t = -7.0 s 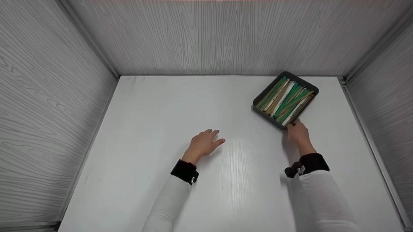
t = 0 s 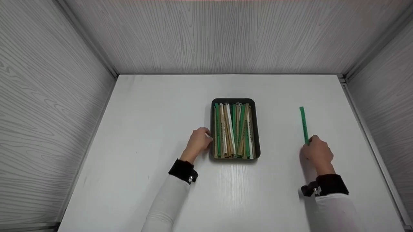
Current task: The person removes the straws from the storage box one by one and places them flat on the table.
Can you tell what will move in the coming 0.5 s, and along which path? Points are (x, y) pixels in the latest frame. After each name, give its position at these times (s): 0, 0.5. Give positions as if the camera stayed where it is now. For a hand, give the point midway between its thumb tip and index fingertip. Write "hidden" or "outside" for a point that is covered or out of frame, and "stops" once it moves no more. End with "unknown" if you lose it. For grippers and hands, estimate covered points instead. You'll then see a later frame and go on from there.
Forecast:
right hand: (305, 142) (280, 127)

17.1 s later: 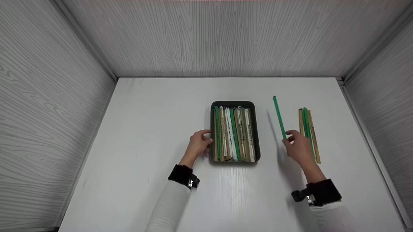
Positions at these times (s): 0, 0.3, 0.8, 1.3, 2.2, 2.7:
green wrapped straw: (281, 122) (306, 127) (322, 135) stops
right hand: (282, 134) (307, 139) (321, 145) (320, 143) (291, 133) (249, 135)

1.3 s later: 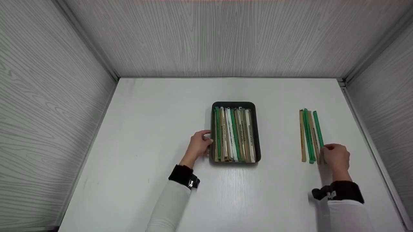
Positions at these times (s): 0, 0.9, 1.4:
right hand: (321, 145) (292, 134) (249, 135)

